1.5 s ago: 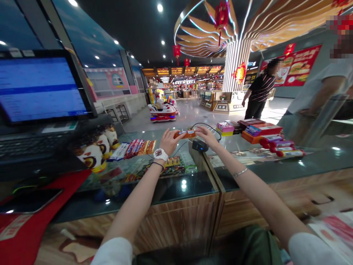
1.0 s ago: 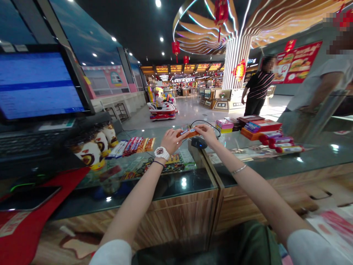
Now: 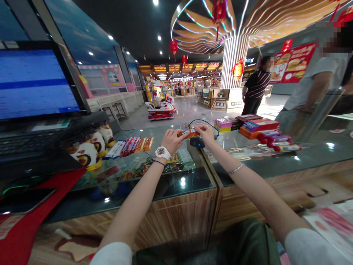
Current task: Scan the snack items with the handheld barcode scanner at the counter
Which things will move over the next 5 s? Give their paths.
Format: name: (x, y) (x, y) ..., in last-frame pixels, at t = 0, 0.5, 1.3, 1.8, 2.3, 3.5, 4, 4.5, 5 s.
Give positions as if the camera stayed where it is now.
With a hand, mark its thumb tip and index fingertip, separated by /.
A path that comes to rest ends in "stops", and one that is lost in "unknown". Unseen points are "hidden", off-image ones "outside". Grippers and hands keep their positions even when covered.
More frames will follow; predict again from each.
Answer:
orange wrapped snack bar: (188, 134) (185, 133) (184, 133) (180, 133) (179, 134) (172, 134) (173, 134) stops
black handheld barcode scanner: (197, 142) (197, 142) (197, 142) (197, 142) (199, 142) (190, 134) (191, 134) (191, 136) (201, 140)
left hand: (180, 139)/(190, 132) (178, 140)/(185, 132) (178, 140)/(183, 132) (173, 139)/(179, 132) (173, 139)/(178, 133) (170, 142)/(170, 137) (170, 141)/(171, 138) stops
right hand: (194, 125)/(195, 129) (192, 129)/(193, 131) (192, 129)/(193, 130) (211, 145)/(199, 135) (206, 145)/(198, 136) (190, 142)/(193, 138) (191, 142)/(193, 137) (198, 144)/(192, 135) (210, 142)/(200, 137)

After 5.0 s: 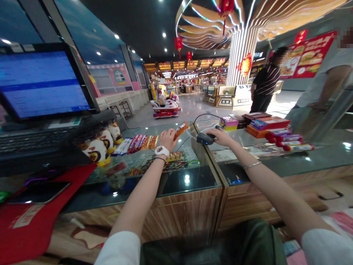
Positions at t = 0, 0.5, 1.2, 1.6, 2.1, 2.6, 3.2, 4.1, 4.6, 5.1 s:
orange wrapped snack bar: (180, 131) (182, 131) (167, 134) (152, 136) (148, 138) (147, 144) (150, 144) (153, 141) stops
left hand: (177, 138)/(178, 135) (179, 138)/(179, 135) (168, 140)/(166, 137) (154, 140)/(152, 138) (140, 142)/(146, 136) (140, 148)/(146, 143) (147, 150)/(147, 145) (154, 146)/(155, 136) (198, 151)/(198, 139) (247, 153)/(248, 141)
right hand: (215, 140)/(205, 135) (214, 142)/(205, 136) (177, 150)/(168, 141) (155, 153)/(154, 138) (149, 145)/(148, 137) (147, 149)/(145, 143) (152, 153)/(150, 146) (161, 154)/(155, 139) (203, 152)/(200, 136) (257, 149)/(256, 135)

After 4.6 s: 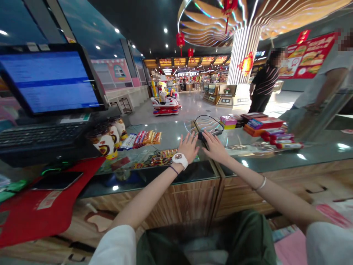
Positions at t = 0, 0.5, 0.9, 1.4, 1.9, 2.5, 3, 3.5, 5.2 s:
yellow candy tube with red caps: (290, 146) (290, 146) (290, 146) (290, 146) (286, 141) (270, 136) (222, 132) (196, 128) (189, 128)
left hand: (199, 147)/(199, 136) (244, 149)/(245, 139) (272, 147)/(274, 139) (281, 143)/(285, 138) (278, 143)/(284, 139) (260, 139)/(266, 133) (218, 135)/(220, 130) (193, 130)/(194, 126) (183, 131)/(184, 128)
right hand: (204, 148)/(201, 133) (253, 146)/(252, 133) (288, 144)/(285, 136) (286, 144)/(284, 136) (286, 144)/(284, 138) (272, 136)/(269, 132) (225, 133)/(223, 129) (198, 130)/(197, 126) (210, 139)/(204, 131)

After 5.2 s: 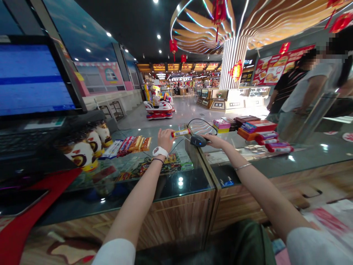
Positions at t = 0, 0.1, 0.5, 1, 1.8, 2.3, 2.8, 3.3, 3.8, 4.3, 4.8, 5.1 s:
black handheld barcode scanner: (199, 141) (199, 140) (194, 132) (193, 134) (189, 137) (191, 141) (201, 142) (201, 141) (199, 144) stops
yellow candy tube with red caps: (181, 133) (180, 133) (177, 131) (175, 130) (174, 132) (174, 131) (179, 132) (180, 132) (180, 132) (156, 141) (140, 149) (137, 153)
left hand: (175, 137)/(176, 133) (175, 137)/(175, 133) (171, 136)/(172, 132) (171, 136)/(170, 133) (169, 137)/(169, 135) (170, 137)/(169, 134) (174, 137)/(174, 135) (176, 138)/(175, 135) (176, 138)/(174, 135) (156, 146)/(150, 152) (135, 158)/(133, 159) (130, 162)/(129, 163)
right hand: (204, 144)/(197, 136) (205, 144)/(197, 137) (199, 139)/(195, 131) (194, 141)/(192, 135) (192, 145)/(190, 138) (199, 146)/(191, 139) (208, 144)/(198, 140) (210, 142)/(198, 135) (193, 140)/(185, 130) (171, 148)/(162, 140) (156, 158)/(146, 149) (153, 164)/(144, 155)

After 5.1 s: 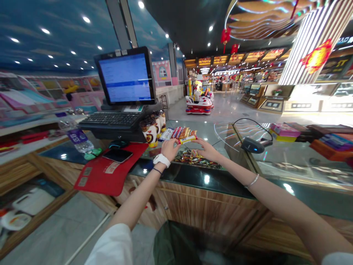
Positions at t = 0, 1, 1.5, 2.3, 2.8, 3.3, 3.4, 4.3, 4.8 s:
yellow candy tube with red caps: (186, 139) (201, 139) (200, 138) (196, 135) (197, 134) (197, 133) (196, 133) (197, 129) (197, 129)
left hand: (180, 145)/(179, 146) (199, 144)/(200, 143) (182, 140)/(179, 131) (180, 140)/(175, 132) (183, 141)/(179, 129) (188, 143)/(188, 140) (188, 143)/(188, 140) (190, 142)/(191, 135) (222, 151)/(223, 140)
right hand: (198, 151)/(191, 142) (200, 142)/(200, 134) (200, 144)/(197, 139) (190, 140)/(194, 133) (192, 141)/(195, 131) (196, 144)/(192, 140) (196, 143)/(192, 139) (201, 147)/(195, 136) (227, 153)/(223, 137)

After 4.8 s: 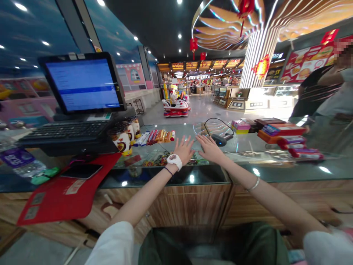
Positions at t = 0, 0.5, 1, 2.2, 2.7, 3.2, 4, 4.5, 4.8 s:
red candy tube with white label: (307, 155) (307, 155) (307, 155) (301, 147) (266, 133) (225, 129) (206, 129) stops
left hand: (195, 150)/(195, 141) (238, 153)/(240, 143) (279, 157)/(281, 149) (288, 148)/(290, 143) (255, 136)/(258, 131) (219, 131)/(220, 127) (201, 131)/(202, 128) (200, 131)/(200, 127) (197, 131)/(198, 127)
right hand: (199, 151)/(195, 138) (248, 153)/(245, 138) (295, 155)/(294, 144) (303, 151)/(299, 146) (270, 137)/(266, 131) (229, 132)/(224, 126) (208, 132)/(205, 127) (220, 130)/(218, 123) (230, 138)/(220, 131)

